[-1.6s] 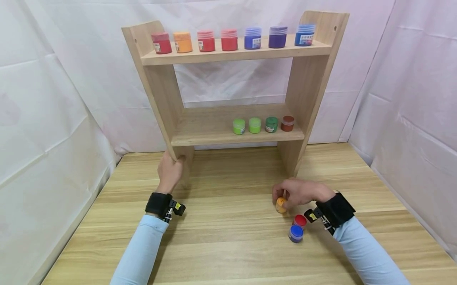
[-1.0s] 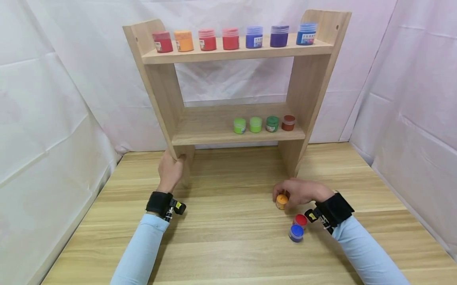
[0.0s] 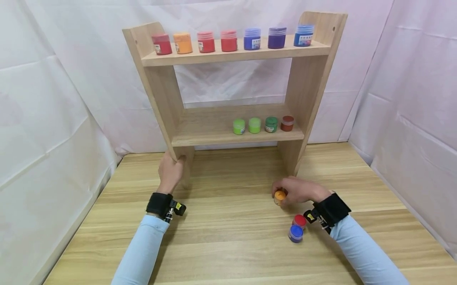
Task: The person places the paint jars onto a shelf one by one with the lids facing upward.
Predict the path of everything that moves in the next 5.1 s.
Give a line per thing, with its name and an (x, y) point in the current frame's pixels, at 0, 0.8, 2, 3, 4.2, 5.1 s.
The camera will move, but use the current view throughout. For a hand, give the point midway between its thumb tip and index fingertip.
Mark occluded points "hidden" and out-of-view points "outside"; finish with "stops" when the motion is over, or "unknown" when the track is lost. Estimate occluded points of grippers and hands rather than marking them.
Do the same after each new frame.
small orange paint jar: (280, 197) (276, 195) (265, 187) (231, 159) (221, 128) (220, 129)
right hand: (279, 203) (275, 198) (263, 189) (228, 159) (222, 129) (217, 127)

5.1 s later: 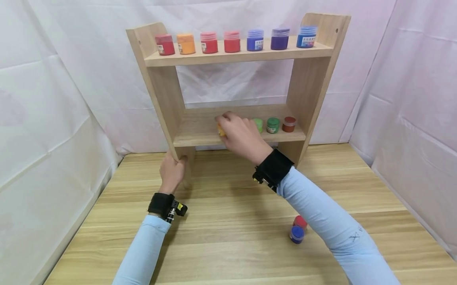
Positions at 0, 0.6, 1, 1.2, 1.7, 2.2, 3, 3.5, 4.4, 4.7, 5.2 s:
small red paint jar: (300, 223) (300, 223) (300, 223) (300, 223) (300, 223) (301, 223) (288, 207) (283, 204) (279, 196) (278, 195) (275, 194)
right hand: (219, 127) (243, 152) unknown

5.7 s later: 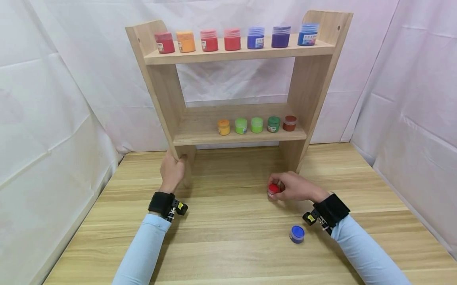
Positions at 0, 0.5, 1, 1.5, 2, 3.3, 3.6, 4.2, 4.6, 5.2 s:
small red paint jar: (273, 191) (271, 189) (266, 183) (238, 158) (215, 137) (204, 128) stops
right hand: (271, 194) (269, 192) (263, 186) (235, 159) (211, 137) (205, 130) (205, 129) (213, 148) (251, 172) (276, 207)

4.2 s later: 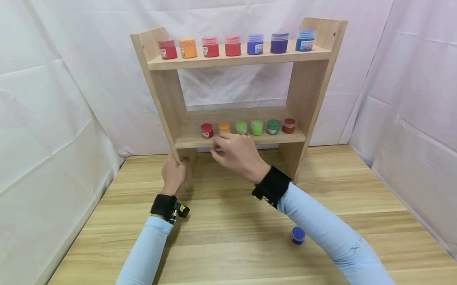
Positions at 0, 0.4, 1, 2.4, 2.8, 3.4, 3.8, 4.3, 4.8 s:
small blue paint jar: (298, 235) (298, 235) (298, 235) (293, 233) (287, 228) (283, 223) (277, 211) (273, 207) (271, 206)
right hand: (214, 150) (252, 174) (277, 208) (290, 232) (284, 226) (284, 227) (276, 216) (271, 211) (269, 210)

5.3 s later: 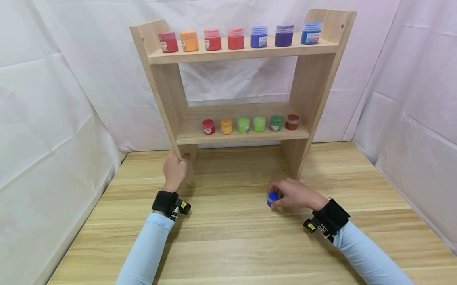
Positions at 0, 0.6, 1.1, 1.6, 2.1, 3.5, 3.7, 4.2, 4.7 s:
small blue paint jar: (273, 199) (273, 197) (272, 196) (271, 195) (270, 195) (233, 166) (218, 154) (193, 136) (187, 131)
right hand: (271, 202) (271, 200) (270, 199) (269, 198) (268, 198) (232, 167) (216, 155) (191, 137) (188, 129)

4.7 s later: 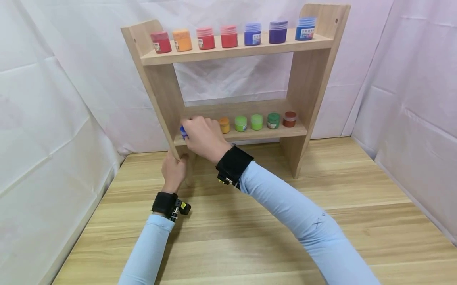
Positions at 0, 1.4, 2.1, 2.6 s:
right hand: (185, 130) (185, 171) (221, 190) unknown

